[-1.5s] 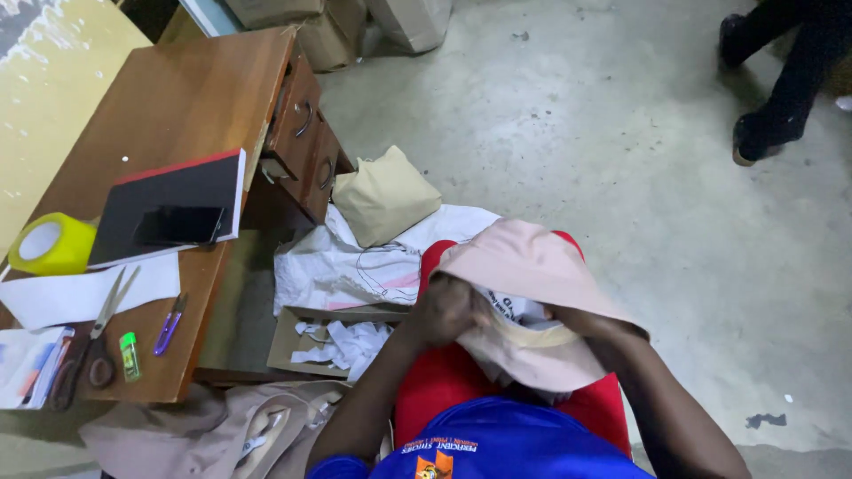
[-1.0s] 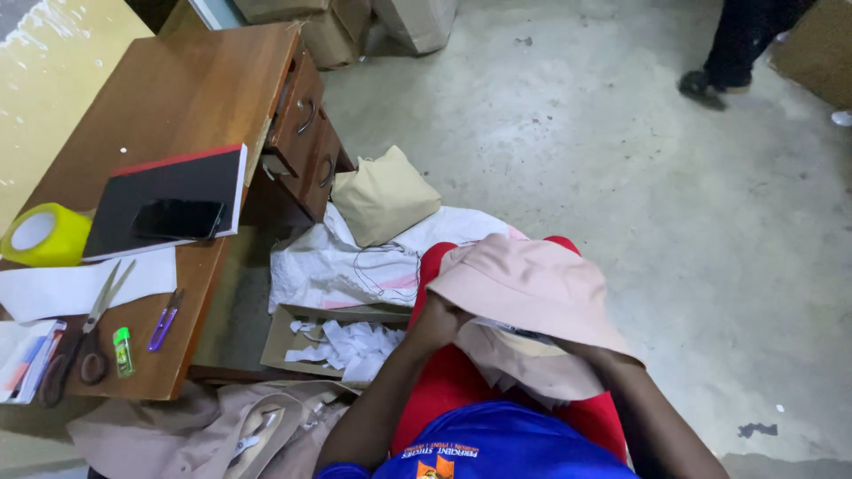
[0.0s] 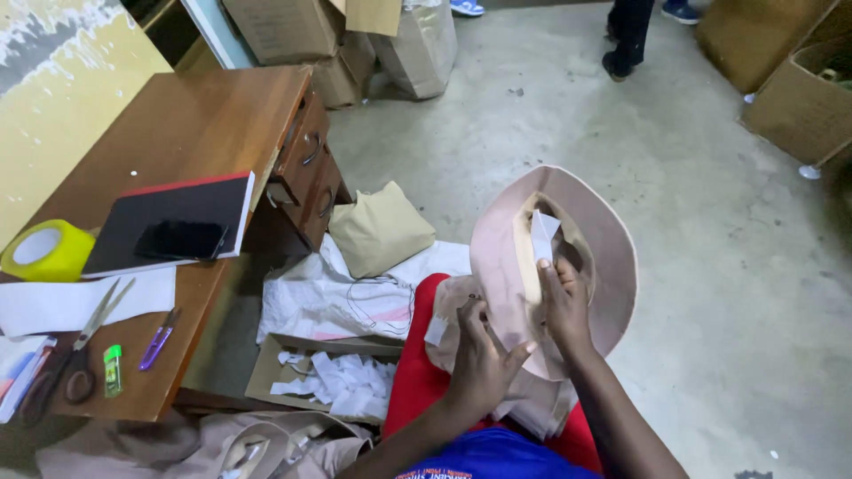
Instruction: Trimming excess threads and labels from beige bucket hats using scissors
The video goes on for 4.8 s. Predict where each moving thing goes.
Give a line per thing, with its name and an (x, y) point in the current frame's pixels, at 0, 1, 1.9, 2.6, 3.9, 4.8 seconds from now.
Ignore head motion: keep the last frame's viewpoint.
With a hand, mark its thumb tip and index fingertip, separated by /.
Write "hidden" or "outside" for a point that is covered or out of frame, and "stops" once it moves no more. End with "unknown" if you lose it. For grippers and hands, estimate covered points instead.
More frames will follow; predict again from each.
beige bucket hat: (552, 266) (525, 282) (531, 274) (524, 270) (535, 263) (517, 267)
black-handled scissors: (76, 350) (76, 350) (74, 345) (175, 324) (480, 381) (490, 356)
white label scraps: (543, 237) (523, 261) (524, 256) (525, 247) (535, 242) (518, 254)
left hand: (532, 345)/(488, 305) (426, 319)/(431, 307) (86, 376)/(58, 388) (185, 339)/(203, 333) (469, 431)/(470, 439) (493, 396)/(495, 405)
right hand: (543, 261)/(541, 277) (513, 276)/(516, 291) (523, 282)/(529, 297) (520, 269)/(520, 286) (534, 261)/(535, 268) (513, 279)/(514, 292)

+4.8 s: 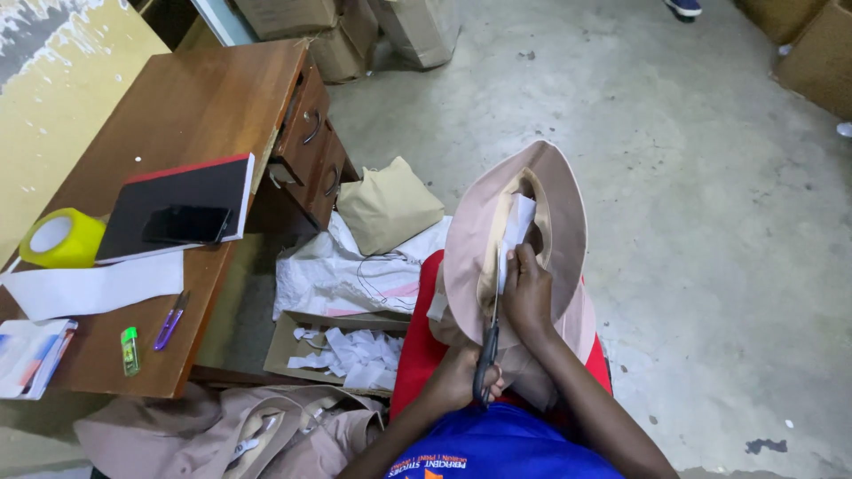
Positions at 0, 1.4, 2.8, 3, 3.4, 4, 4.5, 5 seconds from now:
beige bucket hat: (516, 242) (488, 251) (427, 266) (455, 220) (507, 260) (514, 279) (525, 294) (511, 298)
black-handled scissors: (491, 333) (474, 298) (429, 302) (380, 276) (371, 261) (443, 291) (433, 279) (445, 288)
white label scraps: (516, 229) (488, 238) (404, 254) hidden hidden hidden hidden hidden
left hand: (496, 371)/(497, 380) (480, 337)/(483, 342) (455, 341)/(457, 318) (417, 323)/(427, 300) (431, 303)/(431, 284) (488, 310)/(462, 294) (460, 309)/(443, 297) (458, 317)/(458, 310)
right hand: (512, 255)/(514, 268) (490, 276)/(496, 290) (405, 262)/(396, 254) (429, 235)/(428, 228) (449, 253)/(446, 241) (503, 321)/(495, 307) (518, 339)/(507, 324) (477, 323)/(461, 306)

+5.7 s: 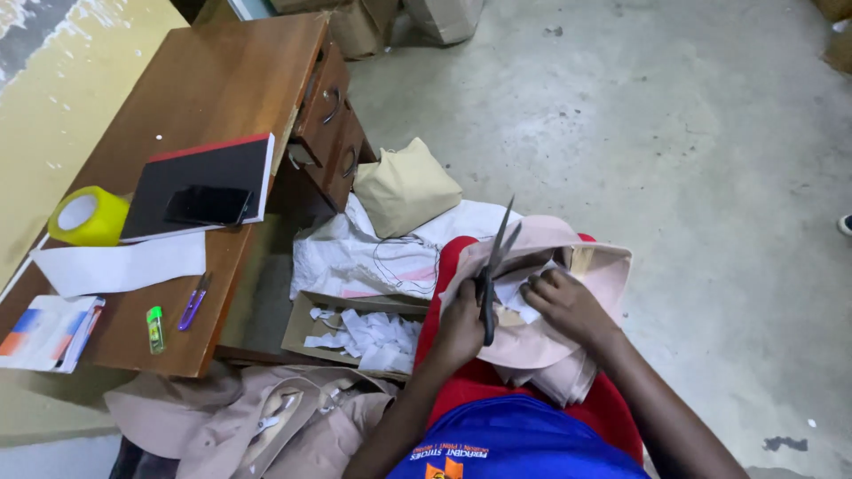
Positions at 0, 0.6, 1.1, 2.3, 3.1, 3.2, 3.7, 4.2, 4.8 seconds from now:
beige bucket hat: (535, 290) (546, 297) (546, 306) (543, 299) (535, 299) (535, 299) (525, 299) (524, 297) (530, 286)
black-handled scissors: (489, 275) (501, 274) (543, 309) (461, 382) (486, 370) (490, 366) (496, 361) (497, 356) (475, 338)
white label scraps: (522, 295) (553, 320) (549, 324) (555, 316) (551, 318) (552, 318) (544, 322) (541, 324) (559, 320)
left hand: (487, 302)/(479, 293) (511, 307)/(501, 291) (529, 338)/(527, 326) (432, 430)/(425, 437) (466, 418)/(458, 425) (468, 417)/(459, 426) (487, 406)/(478, 420) (489, 401)/(474, 421) (439, 370)/(432, 374)
right hand: (538, 298)/(523, 294) (545, 331)/(531, 318) (531, 313)/(533, 334) (544, 315)/(546, 322) (539, 320)/(544, 329) (539, 321)/(541, 328) (532, 326)/(532, 334) (531, 329)/(529, 331) (554, 293)/(543, 293)

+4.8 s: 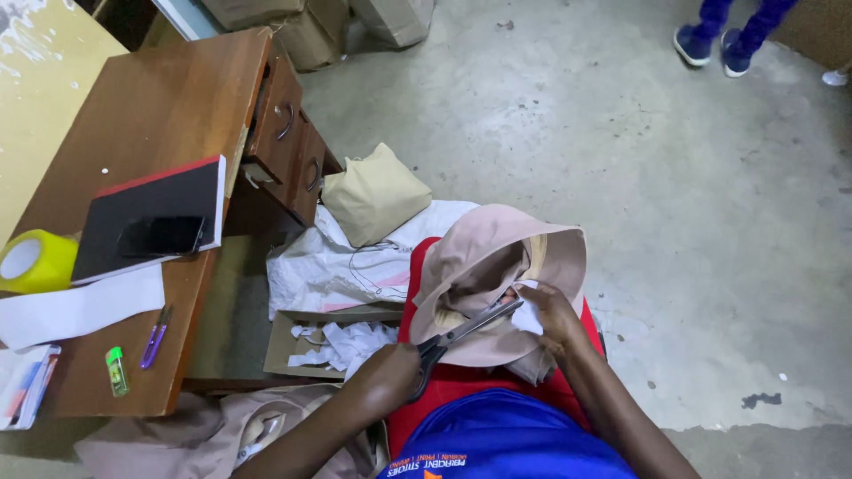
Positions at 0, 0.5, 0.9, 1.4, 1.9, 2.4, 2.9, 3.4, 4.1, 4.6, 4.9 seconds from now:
beige bucket hat: (495, 282) (433, 301) (490, 296) (482, 300) (503, 314) (507, 310) (503, 304) (485, 318) outside (245, 474) (245, 474)
black-handled scissors: (446, 341) (438, 297) (389, 250) (372, 327) (453, 376) (463, 360) (470, 333) (374, 274) (279, 422) (363, 333) (375, 291)
white label scraps: (526, 313) (511, 317) (496, 322) (492, 312) (523, 320) (519, 319) (522, 333) (516, 355) (521, 353) (434, 316) (403, 309)
left hand: (413, 377)/(407, 382) (455, 339)/(453, 332) (423, 332)/(418, 309) (402, 362)/(406, 352) (432, 428)/(419, 439) (450, 411)/(452, 419) (460, 367)/(460, 372) (404, 301)/(391, 299) (264, 444)/(265, 457) (379, 340)/(388, 338) (421, 308)/(401, 305)
right hand: (518, 287)/(509, 288) (453, 294)/(450, 302) (488, 296)/(487, 285) (480, 286)/(486, 299) (509, 293)/(513, 301) (513, 296)/(511, 302) (509, 314)/(499, 308) (503, 329)/(485, 323) (486, 318)/(480, 328) (458, 279)/(432, 284) (426, 283)/(410, 269)

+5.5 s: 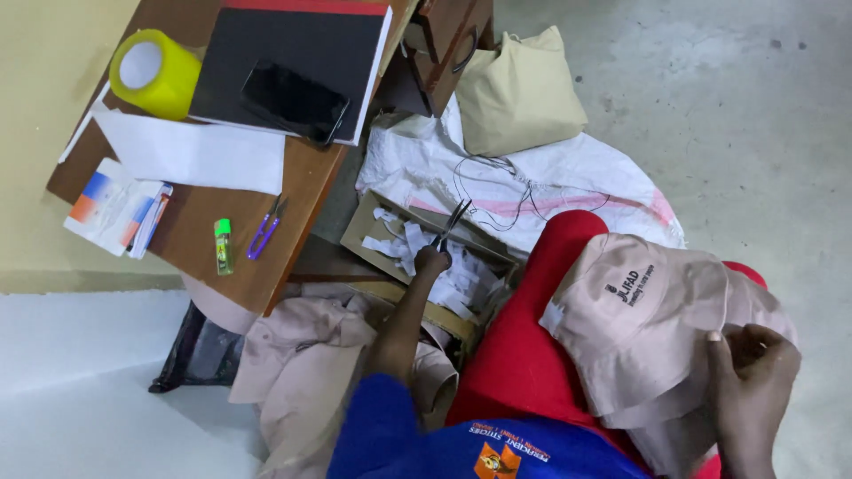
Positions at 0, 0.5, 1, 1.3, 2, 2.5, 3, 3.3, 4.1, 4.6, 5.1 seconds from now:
black-handled scissors: (443, 237) (368, 183) (211, 139) (217, 149) (224, 153) stops
purple thread snips: (265, 230) (265, 230) (265, 230) (265, 230) (596, 468) (571, 393) (612, 361) (554, 354) (592, 405) (598, 404) (587, 403)
beige bucket hat: (646, 326) (646, 320) (640, 356) (634, 353) (630, 362) (622, 359) (625, 361) (618, 353) (603, 344) (601, 341) (591, 332)
left hand: (449, 247)/(434, 253) (379, 229)/(360, 214) (229, 175)/(213, 184) (236, 196)/(239, 209) (593, 462)/(607, 442) (573, 393)/(591, 363) (616, 369)/(634, 338) (565, 376)/(576, 341) (588, 428)/(590, 390) (597, 428)/(599, 399) (593, 424)/(594, 394)
right hand: (718, 332)/(742, 327) (699, 311)/(683, 331) (668, 389)/(665, 391) (666, 397)/(661, 397) (664, 412)/(653, 386) (653, 401)/(646, 364) (649, 361)/(622, 360) (605, 387)/(600, 361) (606, 384)/(592, 380) (602, 390)/(593, 359) (606, 373)/(595, 357)

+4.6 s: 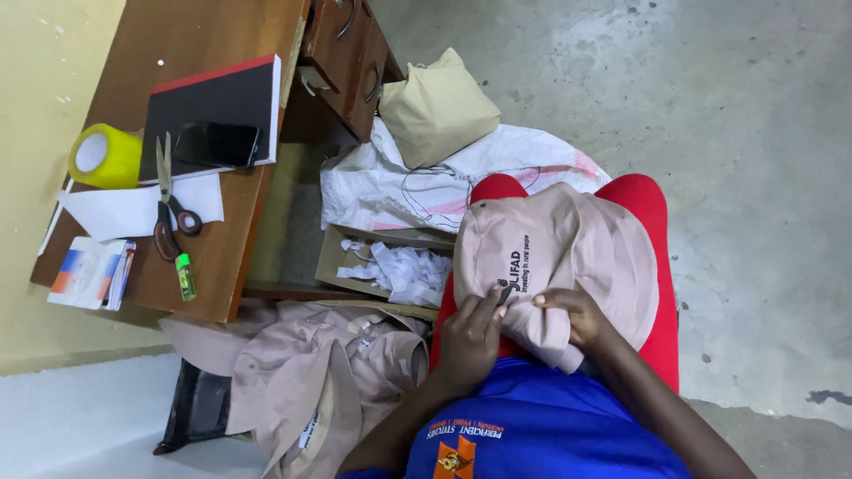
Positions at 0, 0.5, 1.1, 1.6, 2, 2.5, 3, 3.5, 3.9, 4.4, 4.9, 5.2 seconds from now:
purple thread snips: (503, 295) (492, 295) (499, 296) (512, 296) (508, 294) (510, 290) (501, 278) (501, 277) (502, 279) (500, 280) (523, 280) (524, 277)
left hand: (503, 311)/(501, 289) (496, 307)/(493, 285) (502, 309)/(495, 284) (513, 310)/(509, 283) (505, 308)/(506, 285) (509, 302)/(510, 279) (494, 299)/(509, 274) (507, 296)/(515, 273) (506, 297)/(515, 274) (507, 295)/(514, 273) (512, 291)/(519, 271) (510, 288)/(517, 269)
right hand: (540, 308)/(528, 288) (551, 301)/(540, 292) (531, 310)/(523, 286) (521, 312)/(525, 285) (526, 315)/(531, 287) (523, 313)/(528, 283) (532, 303)/(534, 276) (528, 323)/(541, 287) (529, 325)/(541, 286) (528, 320)/(541, 281) (529, 321)/(541, 283) (526, 317)/(542, 275)

